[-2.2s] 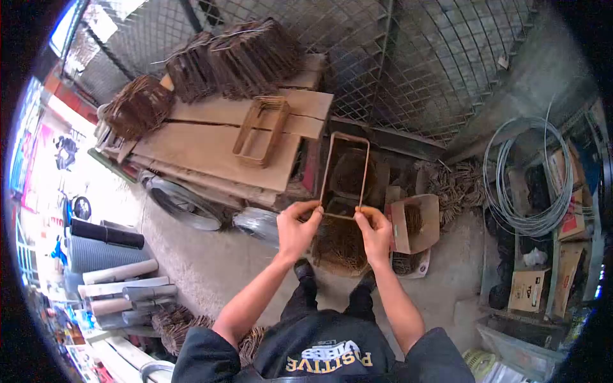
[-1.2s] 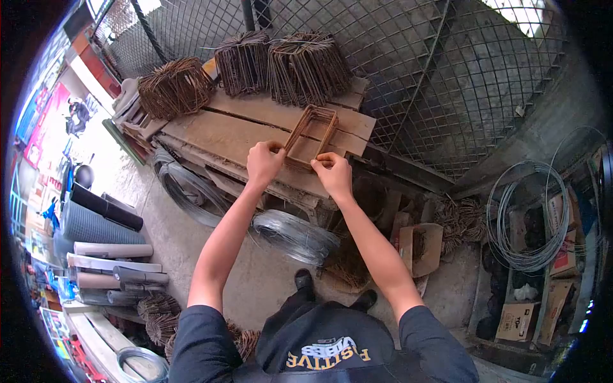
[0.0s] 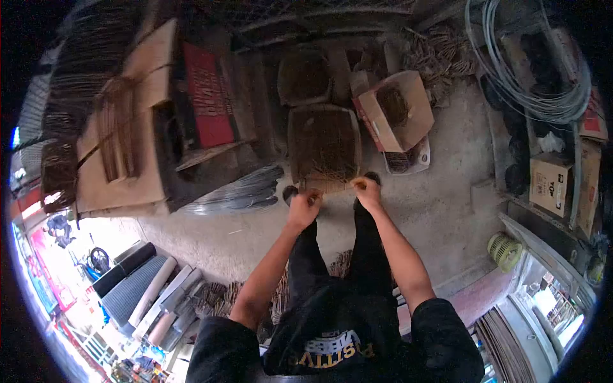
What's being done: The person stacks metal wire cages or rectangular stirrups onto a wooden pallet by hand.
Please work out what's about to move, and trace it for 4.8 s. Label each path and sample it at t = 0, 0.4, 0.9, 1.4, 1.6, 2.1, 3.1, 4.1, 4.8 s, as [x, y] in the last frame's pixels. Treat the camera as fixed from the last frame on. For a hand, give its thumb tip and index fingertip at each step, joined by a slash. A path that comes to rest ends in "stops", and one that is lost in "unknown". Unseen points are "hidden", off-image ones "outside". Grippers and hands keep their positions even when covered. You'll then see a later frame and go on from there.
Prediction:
rusty rectangular metal stirrup: hidden hidden [328, 166] [321, 149] [308, 149] [155, 191] [88, 160] hidden hidden
left hand: [319, 199]/[319, 195] [321, 176]/[320, 176] [319, 178]/[319, 178] [313, 182]/[309, 179] [294, 196]/[293, 188] [165, 246]/[167, 229] [94, 190]/[96, 182] [225, 199]/[211, 180] [323, 183]/[322, 182]
right hand: [352, 182]/[352, 181] [345, 176]/[345, 175] [335, 176]/[336, 178] [341, 177]/[340, 173] [333, 186]/[335, 172] [212, 249]/[206, 236] [109, 192]/[108, 183] [287, 178]/[284, 166] [349, 180]/[350, 177]

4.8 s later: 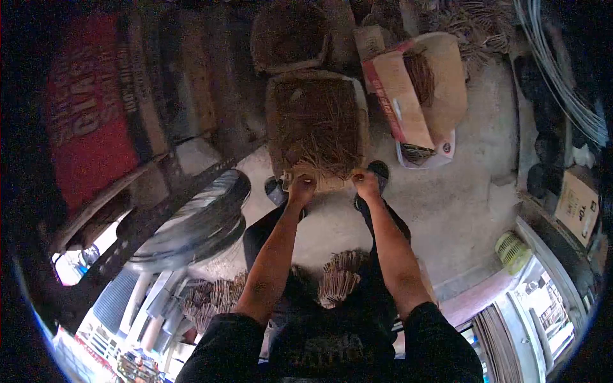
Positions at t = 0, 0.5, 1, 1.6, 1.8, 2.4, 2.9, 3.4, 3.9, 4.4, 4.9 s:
rusty rectangular metal stirrup: hidden hidden [331, 149] [305, 192] [241, 318] hidden hidden hidden hidden hidden hidden
left hand: [315, 184]/[314, 181] [326, 173]/[319, 172] [307, 163]/[317, 159] [290, 251]/[287, 248] [226, 358]/[215, 335] unknown
right hand: [351, 176]/[352, 172] [343, 167]/[349, 166] [342, 169]/[345, 163] [327, 221]/[326, 209] [305, 292]/[302, 265] unknown

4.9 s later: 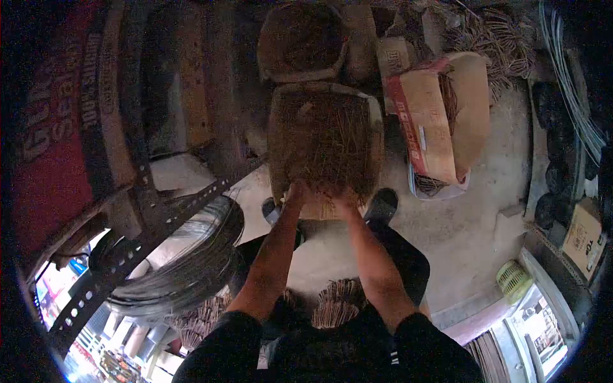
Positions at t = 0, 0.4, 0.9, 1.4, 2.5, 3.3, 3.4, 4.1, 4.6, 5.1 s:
rusty rectangular metal stirrup: hidden [329, 165] [333, 280] hidden hidden hidden hidden hidden hidden hidden
left hand: [312, 186]/[308, 190] [309, 191]/[306, 188] [285, 366]/[283, 346] unknown
right hand: [337, 190]/[340, 187] [342, 198]/[344, 192] [363, 326]/[359, 302] unknown

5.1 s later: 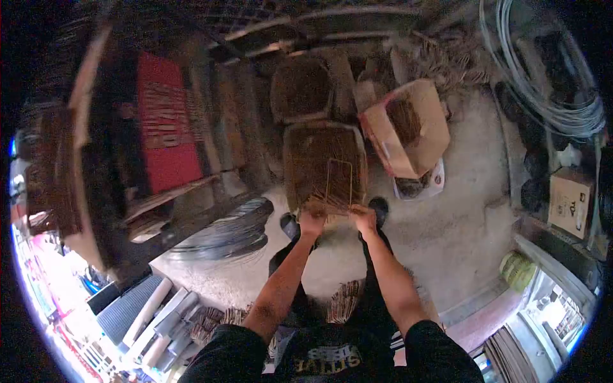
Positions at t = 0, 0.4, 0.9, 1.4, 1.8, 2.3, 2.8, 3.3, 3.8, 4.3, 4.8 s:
rusty rectangular metal stirrup: [338, 186] [286, 202] hidden [30, 218] [28, 219] [29, 210] hidden hidden hidden hidden hidden
left hand: [325, 210]/[322, 213] [274, 254]/[274, 242] [67, 321]/[62, 302] [48, 250]/[51, 238] [46, 246]/[48, 234] [46, 239]/[50, 228] [50, 264]/[36, 248] [61, 248]/[46, 235] [327, 233]/[327, 228] [343, 211]/[341, 212] [341, 212]/[342, 213]
right hand: [349, 212]/[350, 207] [322, 236]/[328, 221] [78, 306]/[73, 272] [52, 240]/[56, 210] [49, 246]/[47, 222] [54, 245]/[51, 211] [88, 266]/[83, 235] [305, 240]/[306, 219] [364, 214]/[362, 211] [350, 206]/[351, 202] [363, 208]/[364, 200]

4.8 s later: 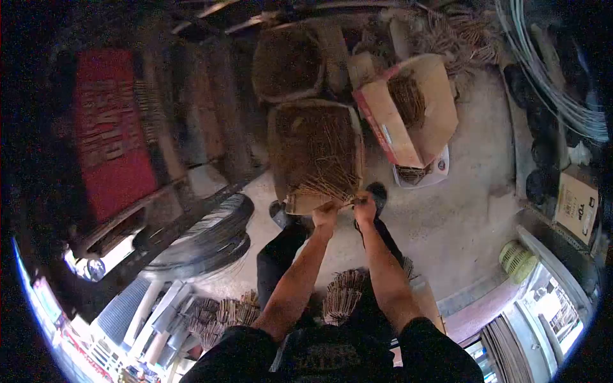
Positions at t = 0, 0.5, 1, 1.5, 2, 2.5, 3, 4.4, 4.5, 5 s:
rusty rectangular metal stirrup: [337, 184] [268, 234] hidden hidden hidden hidden hidden hidden hidden hidden
left hand: [334, 204]/[336, 204] [264, 293]/[267, 279] unknown
right hand: [359, 198]/[361, 189] [318, 271]/[319, 254] unknown

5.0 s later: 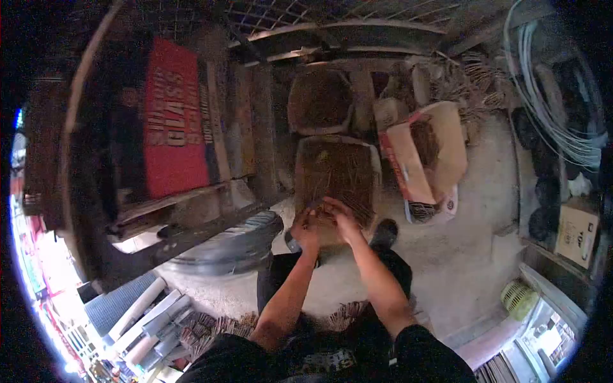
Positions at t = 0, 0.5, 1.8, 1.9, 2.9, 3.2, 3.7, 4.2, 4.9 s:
rusty rectangular metal stirrup: [319, 196] [334, 287] hidden hidden hidden hidden hidden hidden hidden
left hand: [311, 212]/[308, 210] [313, 305]/[307, 293] unknown
right hand: [330, 204]/[323, 201] [357, 263]/[341, 256] unknown

